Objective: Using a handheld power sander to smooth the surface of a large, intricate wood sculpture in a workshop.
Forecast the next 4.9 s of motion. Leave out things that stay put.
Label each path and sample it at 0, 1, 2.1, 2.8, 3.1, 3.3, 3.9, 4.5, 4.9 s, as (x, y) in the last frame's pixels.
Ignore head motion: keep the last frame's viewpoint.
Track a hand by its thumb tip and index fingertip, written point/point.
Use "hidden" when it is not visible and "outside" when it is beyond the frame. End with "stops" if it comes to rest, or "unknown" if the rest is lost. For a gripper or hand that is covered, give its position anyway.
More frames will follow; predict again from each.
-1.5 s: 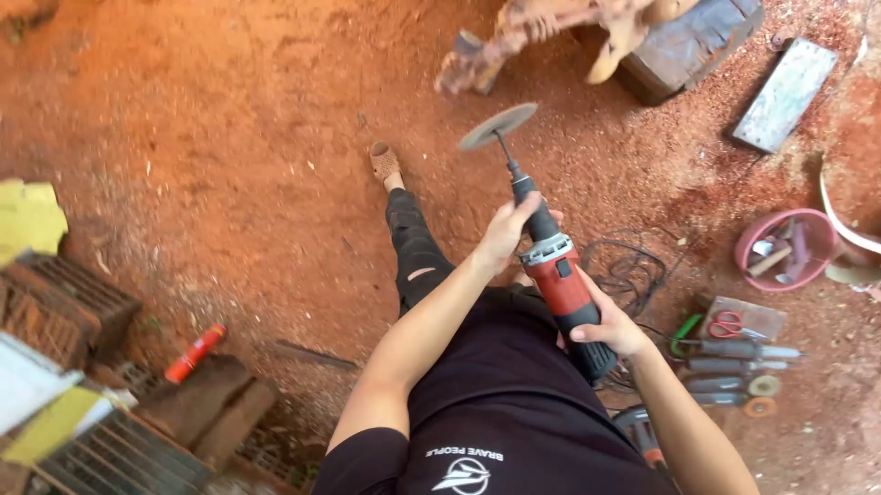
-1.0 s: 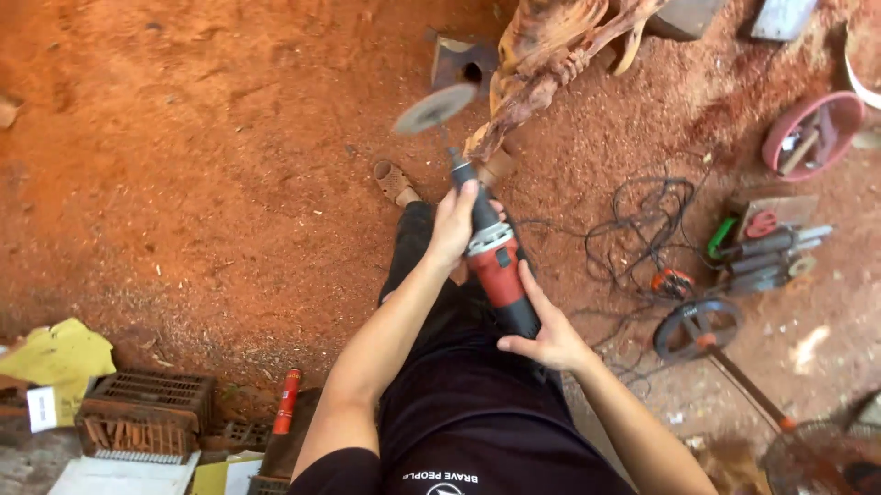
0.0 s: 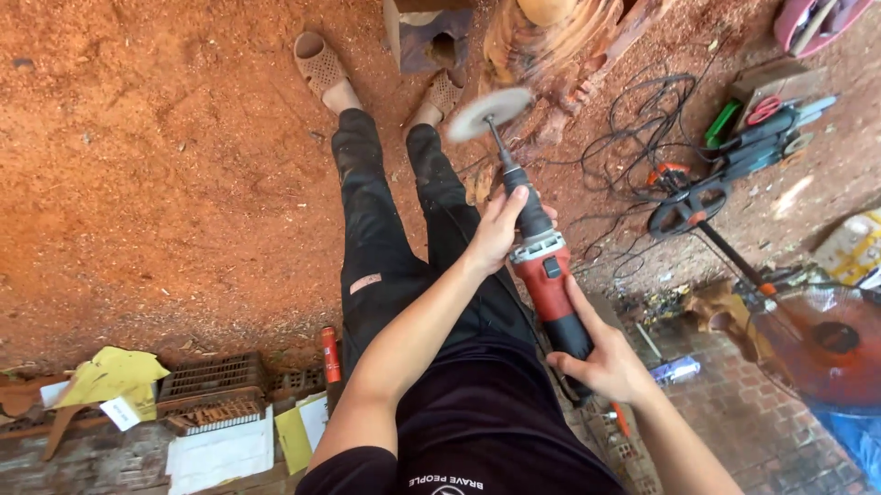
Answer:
red and black power sander: (541, 260) (515, 289) (508, 302) (488, 309) (497, 312) (492, 307) (502, 261) (503, 254) (519, 255)
left hand: (532, 185)/(541, 189) (507, 225)/(519, 234) (511, 234)/(512, 245) (500, 221)/(495, 230) (504, 223)/(499, 232) (498, 227)/(493, 236) (511, 204)/(518, 214) (506, 196)/(513, 209) (516, 194)/(520, 202)
right hand: (549, 359)/(569, 275) (515, 399)/(540, 319) (515, 413)/(533, 333) (546, 475)/(545, 412) (568, 438)/(551, 398) (519, 419)/(536, 354) (512, 371)/(539, 319) (523, 367)/(541, 306) (551, 366)/(561, 304)

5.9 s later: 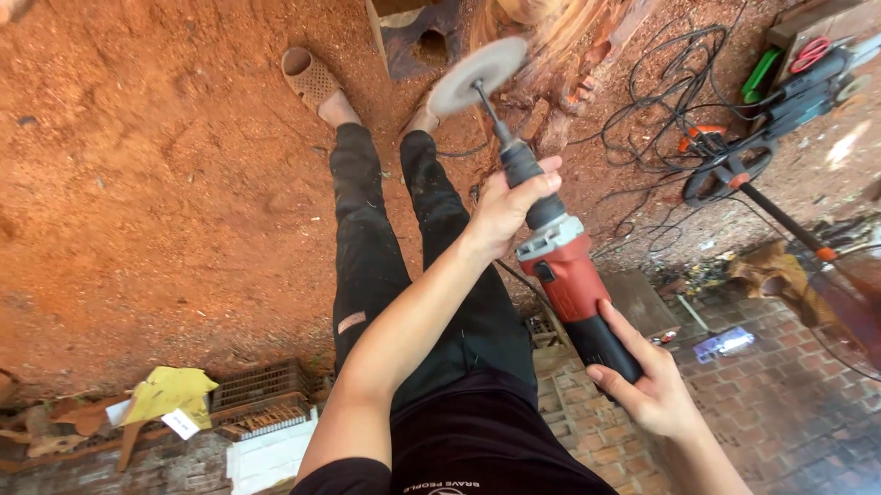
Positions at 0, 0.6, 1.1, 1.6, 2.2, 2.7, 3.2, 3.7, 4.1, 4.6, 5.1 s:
red and black power sander: (555, 249) (560, 247) (563, 247) (599, 241) (617, 235) (639, 224) (615, 251) (602, 256) (595, 260) (579, 272) (560, 280)
left hand: (556, 181)/(559, 163) (564, 181)/(561, 159) (572, 181)/(568, 168) (607, 172)/(597, 148) (626, 169)/(612, 148) (653, 160)/(628, 133) (609, 191)/(582, 152) (594, 197)/(576, 162) (585, 200)/(563, 159) (548, 182)/(560, 195) (546, 187)/(553, 183)
right hand: (594, 371)/(602, 305) (596, 365)/(603, 302) (599, 365)/(609, 302) (639, 355)/(646, 289) (663, 341)/(667, 279) (685, 332)/(685, 271) (670, 353)/(667, 294) (654, 365)/(656, 300) (647, 369)/(649, 305) (639, 393)/(635, 316) (590, 273)/(570, 226)

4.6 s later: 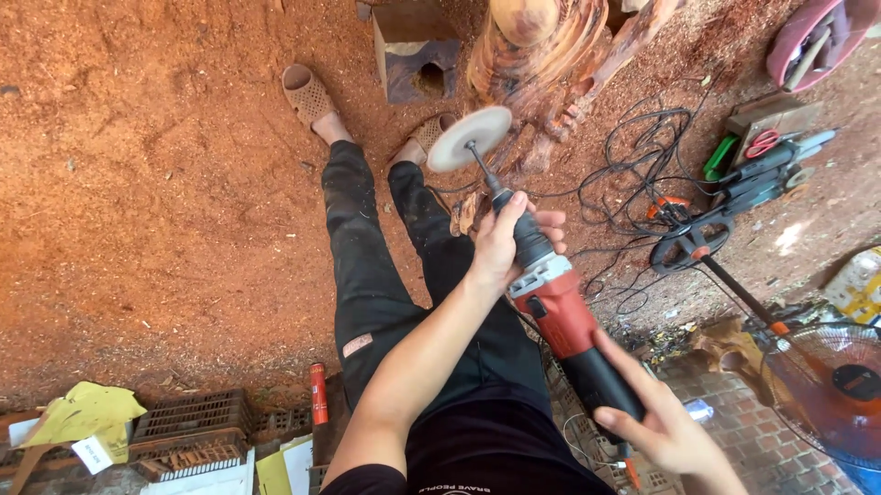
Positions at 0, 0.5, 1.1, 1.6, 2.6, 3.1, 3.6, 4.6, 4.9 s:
red and black power sander: (546, 285) (527, 290) (523, 281) (542, 264) (565, 235) (595, 228) (615, 223) (650, 208) (656, 221)
left hand: (523, 196)/(533, 210) (521, 203)/(528, 203) (515, 195)/(518, 190) (534, 176)/(544, 175) (538, 153)/(545, 174) (572, 149)/(578, 163) (598, 143)/(590, 139) (625, 133)/(622, 147) (652, 137)/(642, 145)
right hand: (599, 412)/(598, 334) (556, 275)/(541, 237) (548, 256)/(521, 236) (574, 244)/(540, 225) (596, 215)/(556, 198) (633, 212)/(585, 195) (656, 207)/(605, 186) (692, 192)/(635, 176) (692, 214)/(636, 194)

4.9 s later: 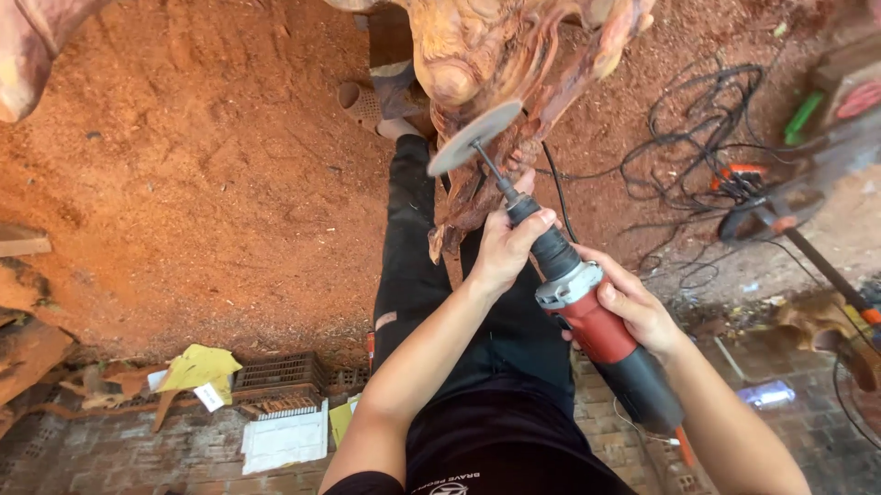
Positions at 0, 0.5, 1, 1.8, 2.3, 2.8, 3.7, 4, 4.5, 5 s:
red and black power sander: (571, 289) (576, 302) (590, 290) (575, 307) (615, 305) (645, 287) (633, 290) (638, 302) (598, 337) (566, 360)
left hand: (565, 208)/(566, 208) (554, 221)/(562, 229) (553, 207)/(546, 176) (551, 221)/(559, 191) (608, 198)/(584, 188) (619, 191)/(582, 181) (602, 202)/(571, 190) (597, 217)/(574, 206) (560, 260)/(547, 244) (556, 292)/(545, 284)
right hand: (599, 287)/(565, 252) (601, 303)/(569, 261) (615, 305)/(590, 251) (602, 327)/(584, 264) (633, 404)/(648, 270) (692, 394)/(684, 271) (699, 390)/(672, 277) (708, 400)/(673, 287) (658, 435)/(628, 326) (594, 437)/(597, 353)

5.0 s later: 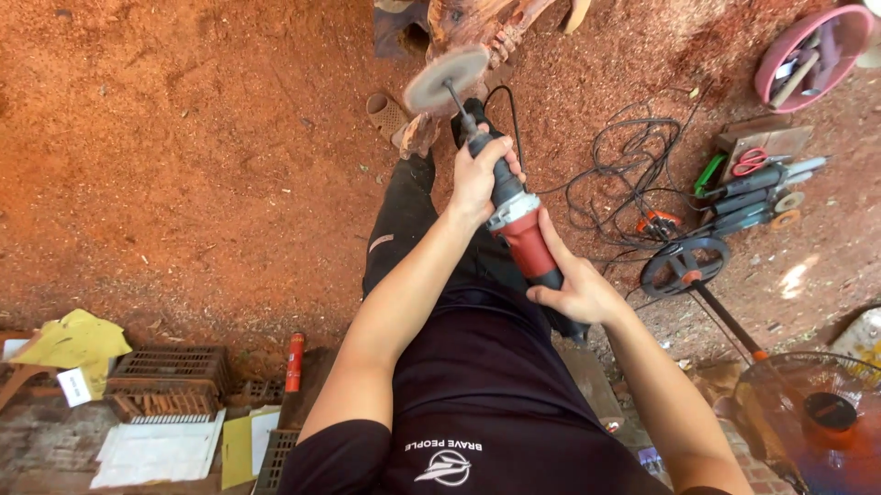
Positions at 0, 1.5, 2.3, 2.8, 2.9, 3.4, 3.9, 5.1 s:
red and black power sander: (513, 216) (563, 179) (524, 234) (553, 219) (551, 205) (583, 172) (577, 174) (506, 236)
left hand: (513, 140)/(503, 140) (512, 135)/(491, 132) (495, 172)/(483, 170) (529, 151)/(522, 149) (522, 143)/(518, 141) (539, 126)/(536, 129) (532, 129)/(532, 129) (486, 201)/(482, 176)
right hand: (531, 296)/(542, 211) (635, 233)/(585, 169) (565, 304)/(546, 233) (593, 286)/(575, 215) (593, 276)/(570, 202) (644, 234)/(599, 163) (639, 232)/(592, 163) (534, 276)/(520, 231)

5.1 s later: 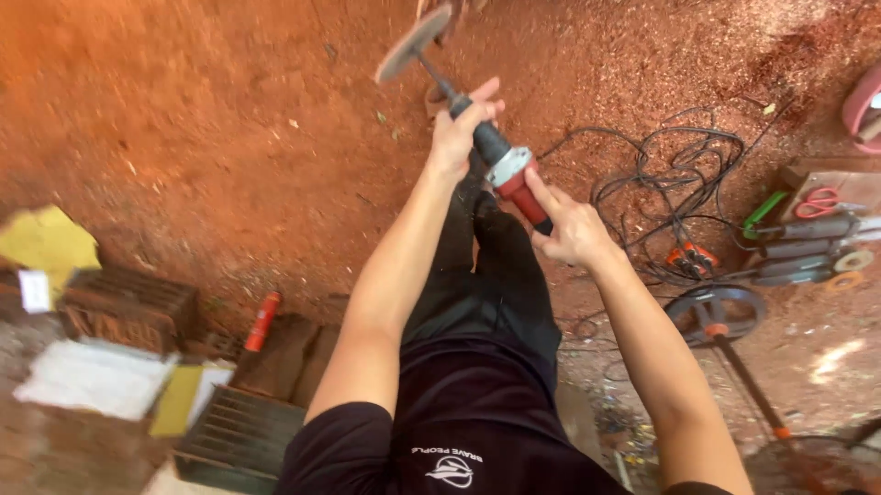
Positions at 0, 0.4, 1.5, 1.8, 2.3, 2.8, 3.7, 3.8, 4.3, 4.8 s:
red and black power sander: (511, 170) (518, 172) (549, 283) (532, 264) (406, 178) (371, 152) outside outside outside outside
left hand: (494, 109)/(497, 83) (491, 119)/(492, 121) (542, 209)/(551, 224) (517, 180)/(528, 193) (412, 109)/(410, 112) (392, 73)/(393, 90) outside outside outside outside
right hand: (536, 236)/(530, 169) (554, 236)/(535, 172) (548, 353)/(571, 284) (548, 300)/(561, 223) (381, 196)/(414, 147) (354, 162)/(388, 120) outside outside outside outside

